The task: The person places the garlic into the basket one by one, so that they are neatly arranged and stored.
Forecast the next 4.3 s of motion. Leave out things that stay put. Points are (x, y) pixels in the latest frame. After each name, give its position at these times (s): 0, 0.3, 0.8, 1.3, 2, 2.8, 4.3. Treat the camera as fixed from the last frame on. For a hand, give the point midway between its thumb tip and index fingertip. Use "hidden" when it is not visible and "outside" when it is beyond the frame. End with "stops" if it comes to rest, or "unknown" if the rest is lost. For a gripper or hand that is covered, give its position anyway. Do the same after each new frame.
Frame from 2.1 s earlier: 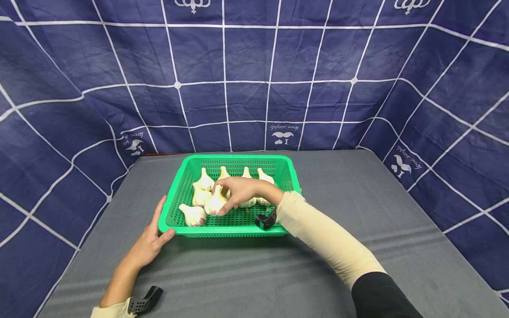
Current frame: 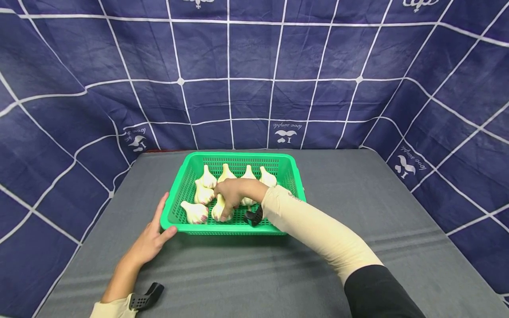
right hand: (215, 212) (213, 211) (214, 211) (214, 209) (227, 206) (249, 198) (275, 178)

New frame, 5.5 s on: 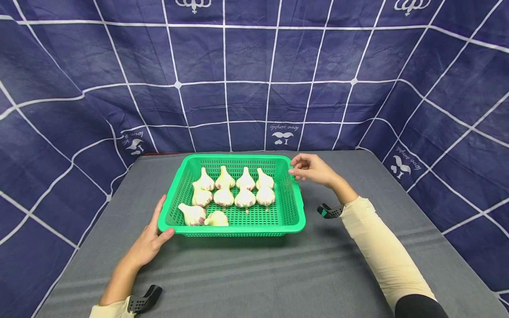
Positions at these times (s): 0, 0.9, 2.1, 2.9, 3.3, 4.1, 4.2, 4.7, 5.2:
white garlic bulb: hidden hidden hidden hidden hidden (312, 183) (314, 181) (321, 171) (320, 167)
right hand: (289, 170) (296, 170) (292, 171) (289, 179) (291, 179) (311, 174) (313, 173) (322, 164) (322, 160)

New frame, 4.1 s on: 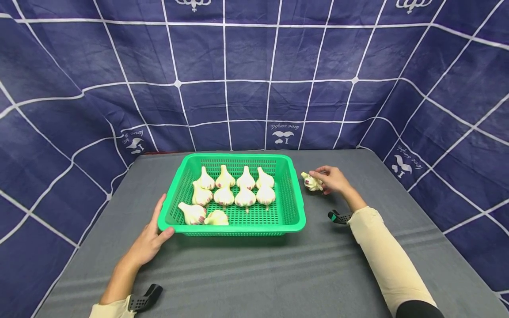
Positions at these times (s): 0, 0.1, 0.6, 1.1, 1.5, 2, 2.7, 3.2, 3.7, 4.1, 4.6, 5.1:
white garlic bulb: (313, 182) (314, 181) (321, 170) (321, 166) (316, 161) (306, 158) (293, 163) (288, 167) (283, 170) (277, 173) (268, 177) (257, 182)
right hand: (311, 173) (313, 172) (323, 163) (323, 160) (319, 156) (311, 156) (296, 163) (288, 167) (280, 172) (273, 176) (266, 183) (258, 187)

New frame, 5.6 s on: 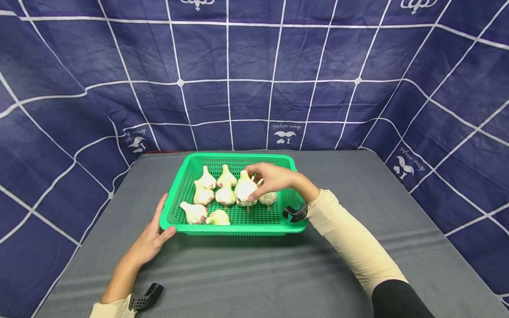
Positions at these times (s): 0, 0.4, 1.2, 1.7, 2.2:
white garlic bulb: (247, 189) (241, 201) (238, 211) (238, 212) (237, 215)
right hand: (245, 192) (239, 204) (236, 214) (234, 214) (233, 219)

